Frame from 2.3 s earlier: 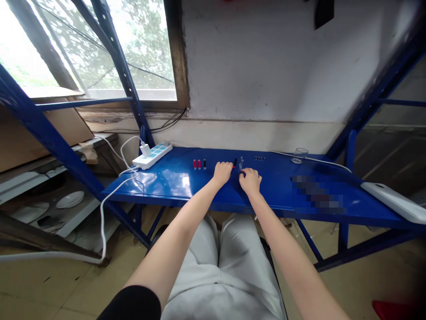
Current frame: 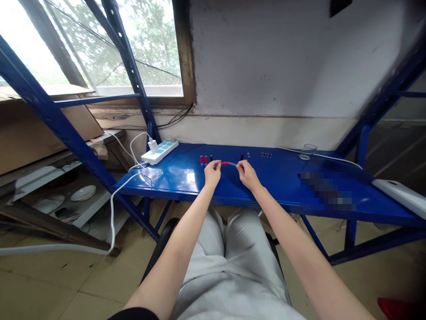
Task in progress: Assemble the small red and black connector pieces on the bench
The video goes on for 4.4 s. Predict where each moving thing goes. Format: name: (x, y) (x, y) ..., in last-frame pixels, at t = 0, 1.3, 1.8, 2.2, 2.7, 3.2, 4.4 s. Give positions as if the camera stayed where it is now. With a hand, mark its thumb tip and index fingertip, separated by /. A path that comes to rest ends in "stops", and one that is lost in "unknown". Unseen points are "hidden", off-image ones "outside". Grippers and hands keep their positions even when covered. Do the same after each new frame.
red connector sleeve: (224, 164) (234, 165) (235, 167) (236, 166) (240, 159) (219, 157) (217, 159)
left hand: (220, 164)/(221, 161) (230, 166)/(230, 164) (233, 169)/(232, 167) (233, 168)/(232, 166) (237, 155)/(238, 155) (219, 154)/(220, 154) (216, 156)/(218, 156)

